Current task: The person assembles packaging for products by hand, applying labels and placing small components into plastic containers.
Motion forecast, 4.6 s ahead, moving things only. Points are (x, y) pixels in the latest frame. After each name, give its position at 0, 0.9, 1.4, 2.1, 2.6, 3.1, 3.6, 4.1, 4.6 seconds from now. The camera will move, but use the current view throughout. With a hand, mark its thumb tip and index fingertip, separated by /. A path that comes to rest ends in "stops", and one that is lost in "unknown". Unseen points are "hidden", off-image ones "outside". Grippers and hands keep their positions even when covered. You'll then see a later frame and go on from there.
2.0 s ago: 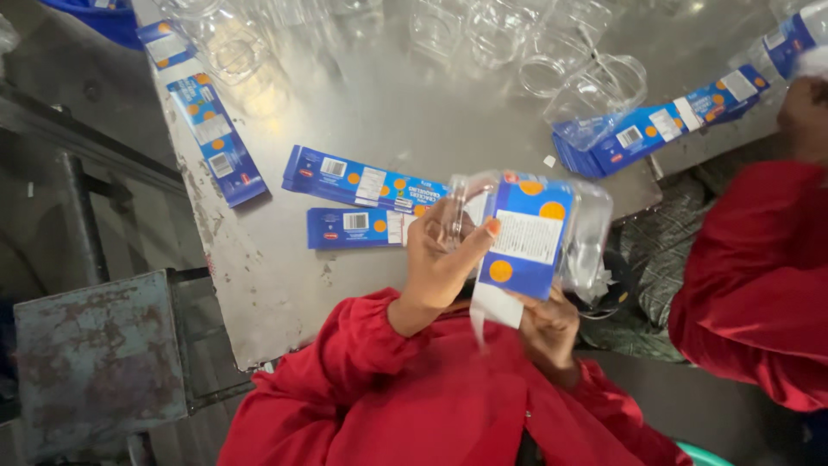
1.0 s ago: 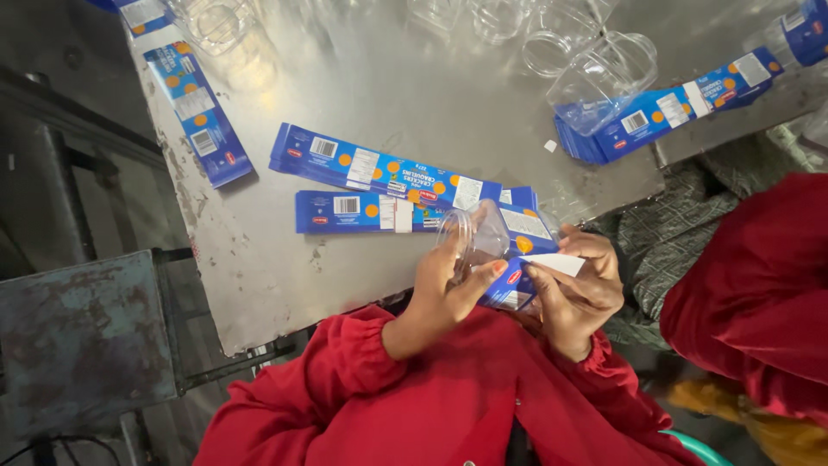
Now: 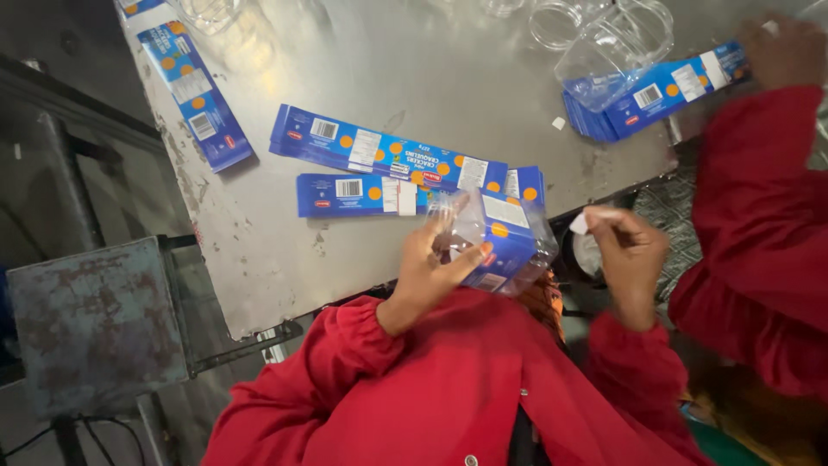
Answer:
clear plastic jar: (498, 241) (486, 253) (484, 259) (477, 257) (470, 258) (470, 255) (469, 128) (490, 71) (490, 71)
blue cracker label: (505, 242) (499, 255) (498, 259) (492, 258) (492, 255) (495, 253) (468, 156) (478, 105) (478, 105)
blue cracker label: (388, 154) (388, 154) (388, 154) (388, 154) (388, 154) (388, 154) (388, 154) (388, 154) (370, 164)
left hand: (483, 253)/(466, 200) (479, 264)/(466, 218) (479, 267)/(473, 229) (470, 269)/(457, 221) (475, 265)/(456, 223) (487, 271)/(462, 218) (509, 161)/(497, 116) (467, 209)/(469, 178) (457, 211)/(461, 207)
right hand: (598, 213)/(593, 209) (502, 271)/(507, 260) (507, 276)/(514, 264) (500, 284)/(499, 270) (490, 295)/(497, 285) (501, 264)/(510, 245) (550, 222)/(554, 203) (533, 245)/(525, 234) (481, 210)/(480, 198)

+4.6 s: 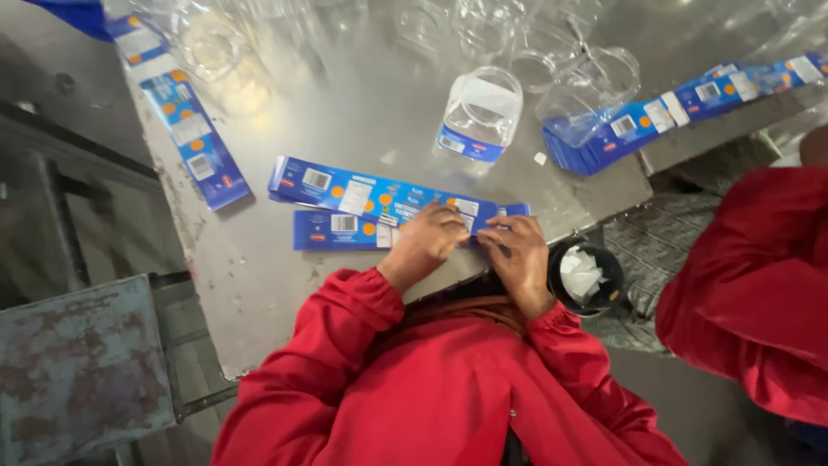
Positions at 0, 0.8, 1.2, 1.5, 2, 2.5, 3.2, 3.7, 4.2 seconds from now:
blue cracker label: (384, 198) (391, 198) (632, 221) (536, 239) (522, 237) (526, 245) (514, 246) (483, 291) (486, 294)
left hand: (460, 241)/(464, 237) (458, 240)/(466, 230) (500, 279)/(503, 242) (476, 283)/(487, 276) (480, 269)/(480, 264) (480, 267)/(482, 261) (481, 271)/(481, 264) (466, 293)/(458, 288) (484, 289)/(486, 280)
right hand: (483, 240)/(482, 228) (493, 244)/(492, 238) (571, 291)/(567, 281) (493, 282)/(500, 265) (494, 274)/(501, 258) (517, 260)/(512, 252) (508, 278)/(506, 257) (489, 308)/(487, 298) (499, 282)/(499, 276)

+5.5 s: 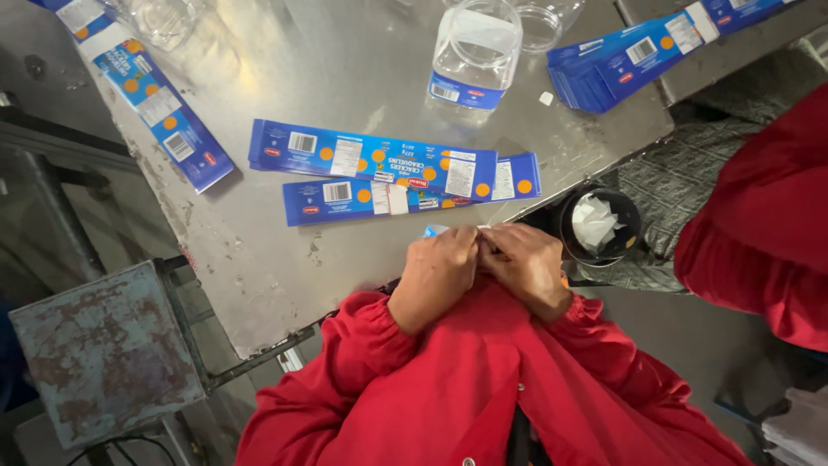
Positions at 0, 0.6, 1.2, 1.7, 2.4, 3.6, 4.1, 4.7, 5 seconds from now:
clear plastic jar: (475, 57) (475, 57) (495, 50) (591, 116) (599, 122) (599, 122) (718, 214) hidden hidden
blue cracker label: (464, 92) (464, 92) (463, 78) (567, 143) (555, 138) (555, 138) (666, 200) hidden hidden
blue cracker label: (468, 234) (454, 230) (429, 220) (374, 154) (381, 140) (448, 263) (431, 262) (572, 301) (661, 287)
clear plastic jar: hidden outside outside outside outside outside outside outside (516, 78)
left hand: (473, 242)/(469, 240) (447, 217)/(444, 208) (418, 202)/(417, 196) (338, 124)/(346, 113) (350, 107)/(363, 105) (417, 220)/(431, 207) (399, 230)/(410, 222) (548, 247)/(553, 234) (575, 182)/(550, 120)
right hand: (483, 244)/(486, 229) (590, 203)/(596, 218) (497, 101)/(494, 41) (589, 122)/(598, 83) outside (632, 230)/(676, 183) (724, 275)/(798, 246) (598, 304)/(597, 292) (698, 298)/(682, 292)

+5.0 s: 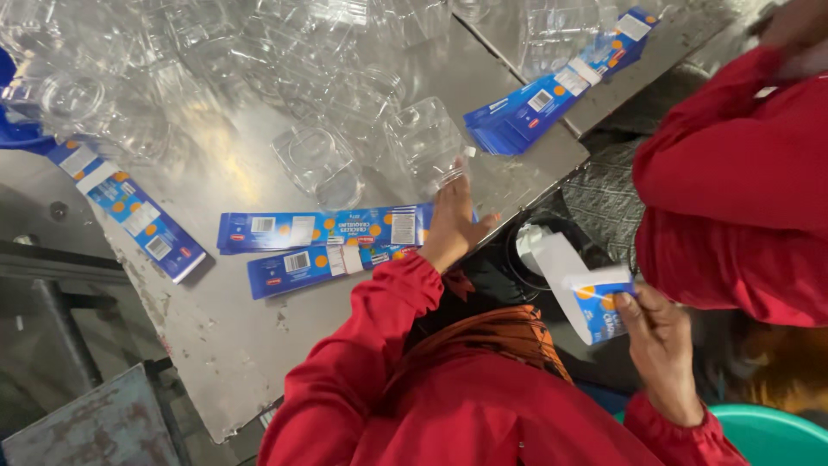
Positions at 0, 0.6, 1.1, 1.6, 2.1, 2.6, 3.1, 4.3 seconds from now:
blue cracker label: (589, 295) (540, 347) (443, 332) (503, 308) (458, 266) (459, 277) (465, 277) hidden
clear plastic jar: (431, 145) (443, 331) (443, 328) (499, 305) (455, 257) (436, 283) (436, 287) hidden
blue cracker label: (330, 229) (330, 229) (330, 229) (330, 229) (330, 229) (330, 229) (330, 229) (366, 221)
left hand: (498, 218)/(464, 172) (437, 337)/(453, 310) (419, 342)/(440, 288) (444, 326)/(447, 263) (414, 278)/(394, 237) (446, 313)/(424, 253) (465, 322)/(436, 276) (395, 245)/(394, 217)
right hand: (621, 298)/(608, 296) (543, 309)/(542, 303) (548, 314)/(551, 292) (556, 278)/(540, 262) (484, 329)/(479, 307) (472, 332)/(476, 317) (479, 286)/(503, 227) (478, 216)/(463, 212)

